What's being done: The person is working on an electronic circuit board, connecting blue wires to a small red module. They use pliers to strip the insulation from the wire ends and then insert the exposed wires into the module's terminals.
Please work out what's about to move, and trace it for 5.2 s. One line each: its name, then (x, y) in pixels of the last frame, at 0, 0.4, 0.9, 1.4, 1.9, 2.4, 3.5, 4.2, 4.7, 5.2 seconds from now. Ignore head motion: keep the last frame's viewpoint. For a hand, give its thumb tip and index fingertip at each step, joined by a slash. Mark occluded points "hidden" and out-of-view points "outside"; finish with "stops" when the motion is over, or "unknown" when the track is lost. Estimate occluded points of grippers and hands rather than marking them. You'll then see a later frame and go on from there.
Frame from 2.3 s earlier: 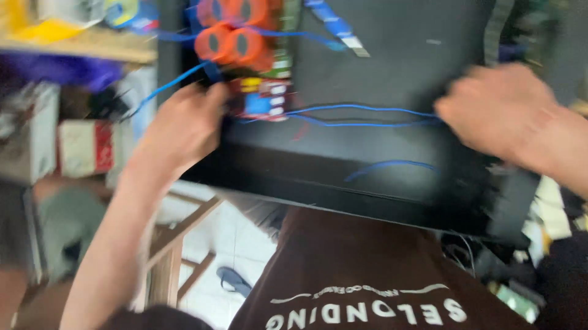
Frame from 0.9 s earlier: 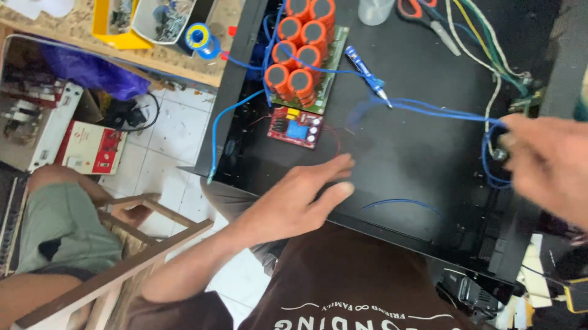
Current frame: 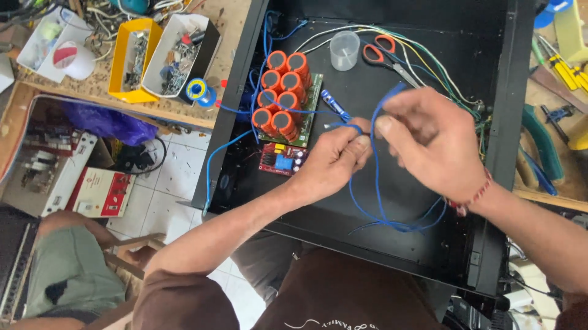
pair of long blue wires: (381, 218) (391, 201) (406, 197) (393, 180) (402, 183) (417, 201) (395, 107) (391, 219) (260, 228) (277, 155)
blue-handled cutting pliers: (542, 179) (542, 179) (542, 179) (542, 179) (542, 179) (529, 175) outside (92, 94) (76, 66) hidden
left hand: (367, 138)/(354, 163) (382, 131)/(373, 158) (347, 123)/(348, 140) (339, 95)/(350, 74) (352, 110)/(370, 89) (396, 163)/(409, 154) outside (231, 61)/(173, 93) (109, 118)/(176, 57) (155, 55)/(123, 1)
right hand: (383, 121)/(387, 114) (385, 108)/(401, 104) (397, 128)/(384, 112) (562, 169)/(586, 182) (542, 149)/(553, 154) (533, 192)/(549, 191) (505, 61)/outside (251, 64)/(197, 35) unknown

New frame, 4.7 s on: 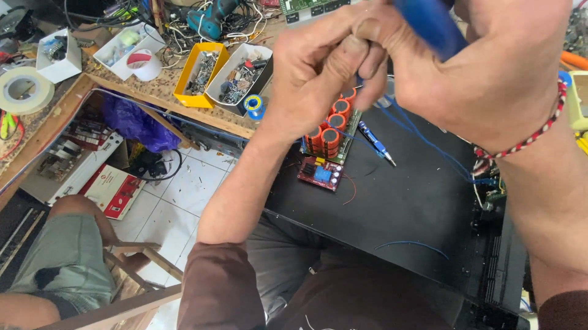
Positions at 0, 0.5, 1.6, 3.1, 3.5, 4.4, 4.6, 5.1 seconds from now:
pair of long blue wires: (413, 130) (412, 101) hidden (332, 184) (353, 183) (355, 172) (353, 171) (360, 173)
blue-handled cutting pliers: (387, 9) outside (299, 179) (274, 207) (283, 202) (288, 193) (296, 193) (287, 197)
left hand: (362, 45)/(397, 23) (361, 28)/outside (259, 170)/(273, 165) (280, 181)/(297, 181) (288, 175)/(304, 183) (291, 173)/(315, 171) (298, 167)/(321, 163) (306, 164)/(323, 163)

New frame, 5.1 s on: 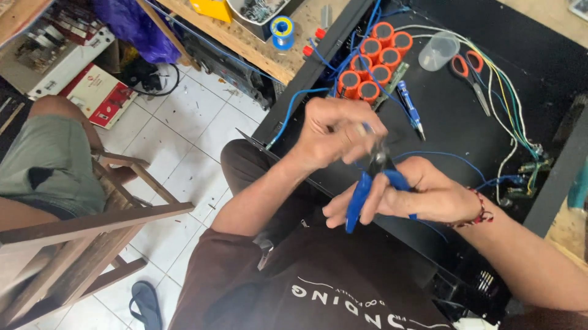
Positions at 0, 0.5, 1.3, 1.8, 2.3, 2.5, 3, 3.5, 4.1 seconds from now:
pair of long blue wires: (432, 154) (426, 140) (428, 145) (426, 145) (426, 150) (408, 150) (390, 173) (392, 166) (408, 152)
blue-handled cutting pliers: (377, 182) (378, 169) (383, 171) (379, 170) (375, 168) (359, 197) (330, 242) (350, 218) (363, 197)
left hand: (363, 126)/(383, 129) (351, 122)/(368, 119) (366, 127)/(377, 135) (363, 132)/(377, 138) (361, 118)/(370, 132) (337, 166)/(347, 176) (311, 196)/(320, 221) (320, 187)/(338, 193) (340, 168)/(361, 172)
right hand: (383, 200)/(367, 222) (389, 181)/(372, 214) (394, 173)/(389, 213) (391, 180)/(374, 208) (377, 167)/(386, 196) (341, 227)/(357, 230) (316, 252)/(341, 258) (341, 234)/(340, 229) (371, 208)/(376, 240)

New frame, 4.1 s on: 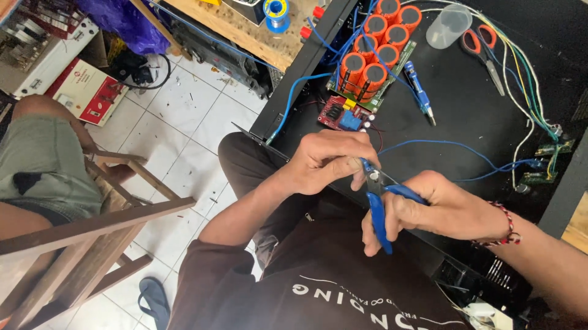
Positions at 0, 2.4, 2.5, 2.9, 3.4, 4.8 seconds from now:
pair of long blue wires: (436, 142) (465, 166) (472, 162) (505, 172) (518, 123) (408, 165)
blue-handled cutting pliers: (386, 197) (472, 117) stops
orange and black scissors: (485, 55) hidden hidden (464, 150) (385, 93) (412, 117)
left hand: (357, 164)/(379, 166) (382, 112)/(395, 105) (380, 103)/(392, 101) (452, 143)/(449, 123) (384, 95)/(391, 94) (371, 108)/(378, 96)

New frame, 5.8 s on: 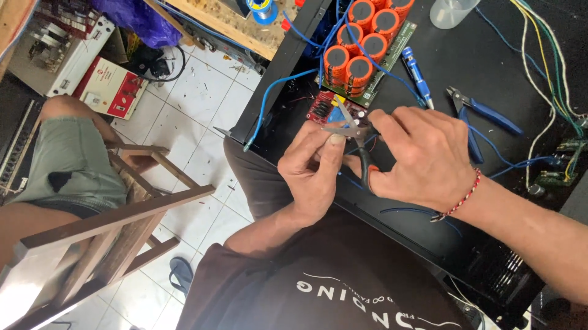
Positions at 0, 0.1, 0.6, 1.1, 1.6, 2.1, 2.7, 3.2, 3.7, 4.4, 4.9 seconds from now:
pair of long blue wires: (360, 186) (362, 188) (361, 193) (370, 195) (368, 196) (383, 223) (386, 215) (392, 223) (375, 207) (378, 195) (396, 199)
orange and black scissors: (360, 142) (362, 142) (362, 145) (368, 143) (365, 142) (377, 142) (373, 148) (382, 145) (376, 144) (378, 153) (484, 54)
left hand: (338, 139)/(343, 135) (339, 140)/(344, 133) (339, 142)/(346, 132) (340, 143)/(344, 139) (335, 139)/(345, 141) (342, 141)/(345, 163) (343, 144)/(356, 143) (347, 143)/(363, 153) (348, 139)/(355, 142) (344, 139)/(345, 159) (330, 142)/(351, 140)
right hand: (360, 151)/(375, 120) (353, 153)/(375, 120) (352, 154)/(372, 127) (393, 153)/(395, 142) (371, 150)/(380, 126) (400, 148)/(401, 131) (370, 153)/(385, 118) (407, 153)/(398, 126) (371, 152)/(394, 123) (385, 164)/(402, 161) (396, 67)/(411, 41)

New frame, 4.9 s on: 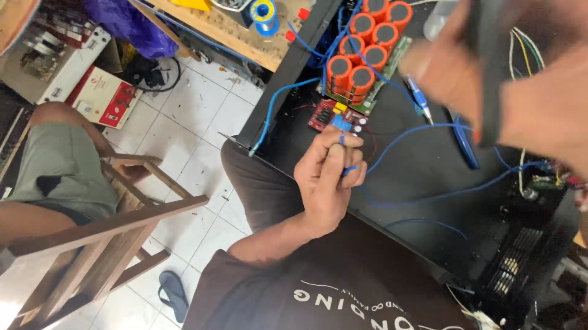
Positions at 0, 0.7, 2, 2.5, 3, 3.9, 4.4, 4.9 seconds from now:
pair of long blue wires: (404, 202) (401, 204) (390, 194) (393, 202) (407, 224) (409, 236) (406, 205) (412, 226)
orange and black scissors: (487, 64) (407, 126) (382, 141) (377, 144) (384, 141) (389, 141) (385, 147) (388, 138)
left hand: (339, 147)/(359, 145) (363, 144)/(366, 130) (355, 143)/(354, 141) (349, 136)/(352, 151) (354, 131)/(352, 148) (361, 139)/(350, 152) (359, 143)/(366, 152) (350, 145)/(338, 166)
right hand: (404, 76)/(419, 52) (382, 133)/(392, 111) (405, 147)/(408, 133) (392, 153)/(396, 121) (405, 144)/(411, 132) (410, 145)/(414, 121) (392, 149)/(411, 121) (425, 147)/(418, 114)

